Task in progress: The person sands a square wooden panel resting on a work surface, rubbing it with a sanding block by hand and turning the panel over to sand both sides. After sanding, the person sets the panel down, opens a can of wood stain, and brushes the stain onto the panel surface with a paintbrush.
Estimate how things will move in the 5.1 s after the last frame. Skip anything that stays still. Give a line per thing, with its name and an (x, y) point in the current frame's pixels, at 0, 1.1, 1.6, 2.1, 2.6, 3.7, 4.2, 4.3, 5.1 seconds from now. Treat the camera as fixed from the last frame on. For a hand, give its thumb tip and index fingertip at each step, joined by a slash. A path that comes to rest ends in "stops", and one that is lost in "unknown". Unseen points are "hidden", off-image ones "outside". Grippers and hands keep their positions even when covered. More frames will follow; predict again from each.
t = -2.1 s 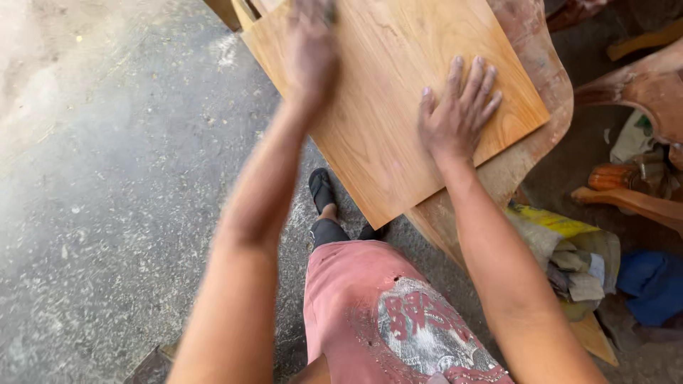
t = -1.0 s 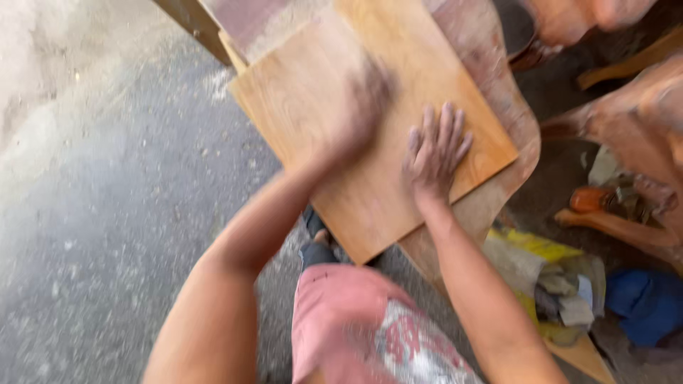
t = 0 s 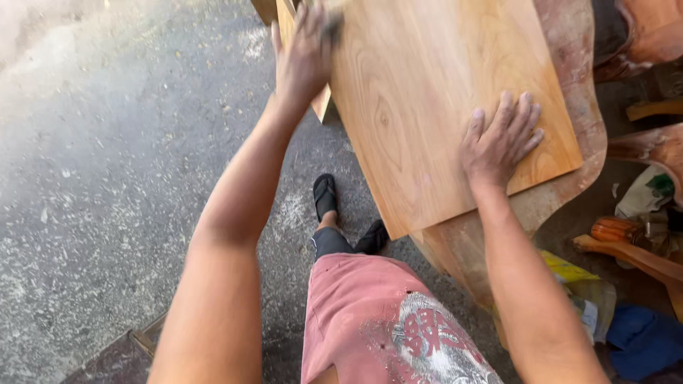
square wooden panel: (443, 91) (456, 95) (456, 95) (456, 95) (464, 111) (469, 191) (486, 131) (484, 130) (487, 117)
folded grey sandpaper: (331, 27) (375, 125) (382, 141) (358, 122) (450, 183) (391, 182) (500, 184) (479, 138) (572, 35)
left hand: (330, 42)/(333, 12) (355, 121)/(361, 114) (366, 123)/(370, 126) (346, 119)/(375, 99) (349, 64)/(340, 56) (448, 87)/(480, 36) (405, 32)/(403, 16) (410, 17)/(412, 2) (402, 16)/(396, 9)
right hand: (477, 113)/(508, 94) (369, 124)/(393, 104) (404, 140)/(400, 135) (370, 110)/(373, 100) (431, 174)/(455, 168) (394, 200)/(412, 177) (482, 168)/(498, 172) (458, 137)/(483, 140) (561, 26)/(585, 16)

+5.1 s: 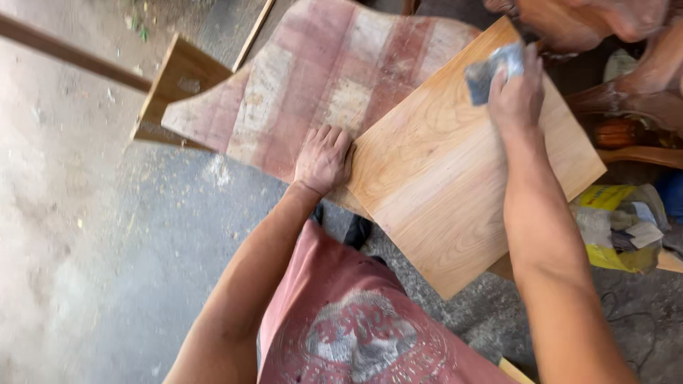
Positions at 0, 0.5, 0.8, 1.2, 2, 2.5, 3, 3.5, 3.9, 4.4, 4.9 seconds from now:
square wooden panel: (470, 165) (473, 160) (471, 167) (471, 165) (476, 190) (481, 201) (481, 201) (481, 201) (483, 192) (486, 188) (488, 185)
folded grey sandpaper: (493, 73) (458, 81) (495, 28) (500, 28) (455, 279) (376, 280) (395, 299) (397, 239) (399, 211) (448, 140) (455, 134)
left hand: (354, 145)/(345, 144) (354, 145)/(344, 146) (354, 146)/(344, 147) (355, 144)/(345, 145) (369, 242)/(359, 221) (379, 249)/(395, 257) (391, 276)/(401, 280) (394, 252)/(405, 232) (394, 232)/(418, 212) (447, 151)/(468, 131) (461, 137)/(484, 114)
right hand: (481, 72)/(493, 51) (454, 85)/(463, 60) (474, 47)/(483, 27) (478, 35)/(489, 10) (458, 284)/(465, 277) (377, 289)/(393, 273) (408, 308)/(418, 300) (444, 253)/(455, 244) (459, 214)/(498, 191) (461, 219)/(500, 199) (461, 219)/(505, 198)

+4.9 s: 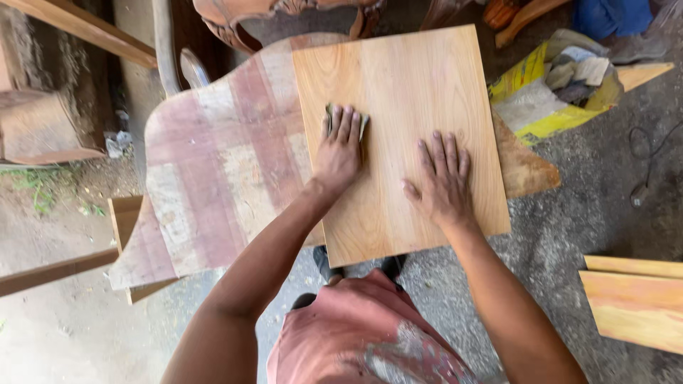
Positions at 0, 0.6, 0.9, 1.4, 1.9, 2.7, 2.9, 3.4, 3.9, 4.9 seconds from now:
square wooden panel: (399, 142) (400, 144) (399, 142) (401, 140) (399, 137) (402, 132) (408, 139) (405, 132) (405, 132) (397, 126)
folded grey sandpaper: (347, 122) (343, 45) (336, 40) (321, 98) (338, 99) (374, 226) (347, 90) (352, 263) (449, 170) (482, 11)
left hand: (353, 121)/(356, 90) (361, 57)/(362, 22) (348, 74)/(352, 40) (328, 93)/(322, 62) (345, 105)/(353, 74) (369, 239)/(393, 219) (356, 108)/(363, 75) (347, 256)/(349, 258) (387, 188)/(359, 168) (351, 175)/(307, 169)
right hand: (403, 183)/(422, 141) (405, 180)/(426, 138) (404, 181)/(424, 140) (403, 182)/(423, 141) (404, 179)/(423, 140) (414, 167)/(421, 138) (415, 161)/(424, 133) (417, 201)/(397, 179) (452, 178)/(441, 159) (492, 15)/outside

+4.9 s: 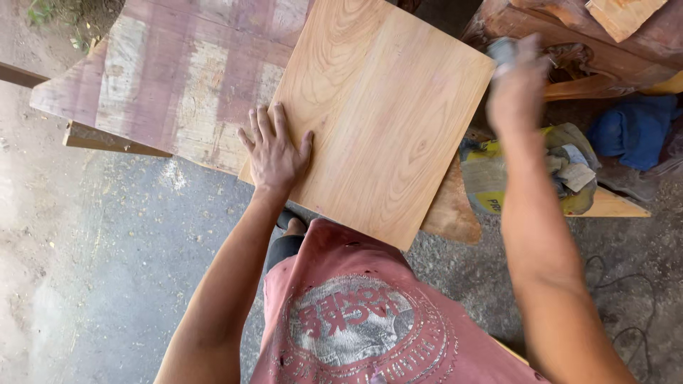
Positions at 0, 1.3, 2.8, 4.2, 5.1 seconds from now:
square wooden panel: (374, 112) (371, 113) (371, 111) (383, 151) (383, 152)
folded grey sandpaper: (504, 53) (426, 74) (407, 131) (375, 238) (400, 268)
left hand: (310, 133)/(274, 104) (309, 133)/(274, 103) (309, 132)/(272, 102) (323, 236)/(315, 202) (310, 226)/(333, 206)
right hand: (508, 61)/(531, 33) (421, 84)/(422, 65) (414, 129)/(413, 106) (378, 250)/(376, 228) (395, 280)/(400, 258)

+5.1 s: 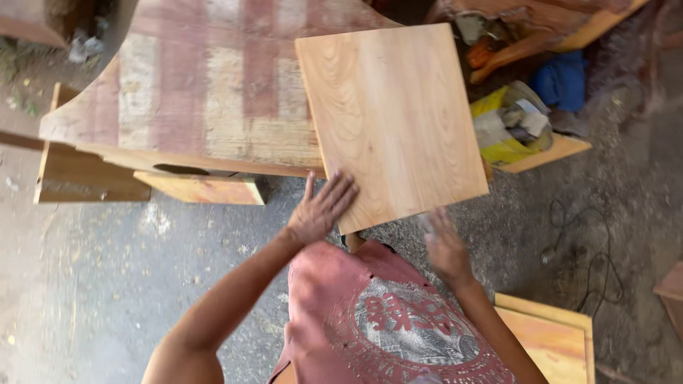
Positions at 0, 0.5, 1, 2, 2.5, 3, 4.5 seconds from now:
square wooden panel: (391, 123) (432, 17) (329, 126) (346, 127) stops
folded grey sandpaper: (429, 223) (553, 234) (458, 187) (410, 194) (536, 165) outside hidden
left hand: (334, 211)/(354, 184) (381, 8)/(367, 9) (233, 161)/(240, 153) (404, 204)/(394, 206) (473, 201)/(462, 190) (490, 162)/(480, 154) (430, 237)/(406, 233)
right hand: (427, 235)/(427, 215) (539, 242)/(537, 233) (456, 198)/(454, 188) (423, 211)/(423, 201) (544, 176)/(547, 180) outside unknown

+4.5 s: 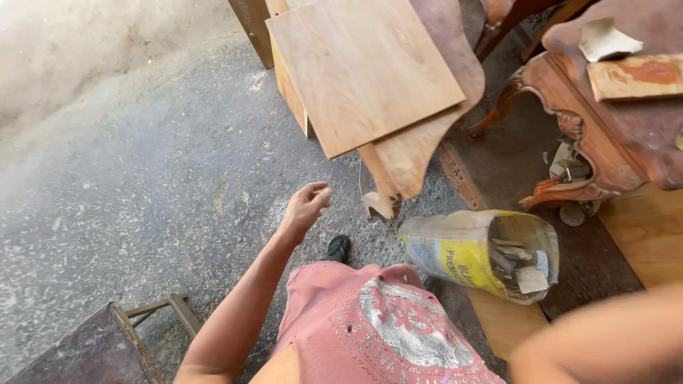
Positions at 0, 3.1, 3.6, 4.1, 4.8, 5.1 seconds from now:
square wooden panel: (363, 66) outside (374, 68) (367, 63) (365, 45) (365, 45)
blue cloth: hidden outside (349, 159) (576, 91) (563, 262) (678, 333)
left hand: (329, 192)/(326, 184) outside (296, 48)/(296, 50) (315, 90)/(320, 90) (384, 123)/(390, 106) (440, 178)/(442, 151)

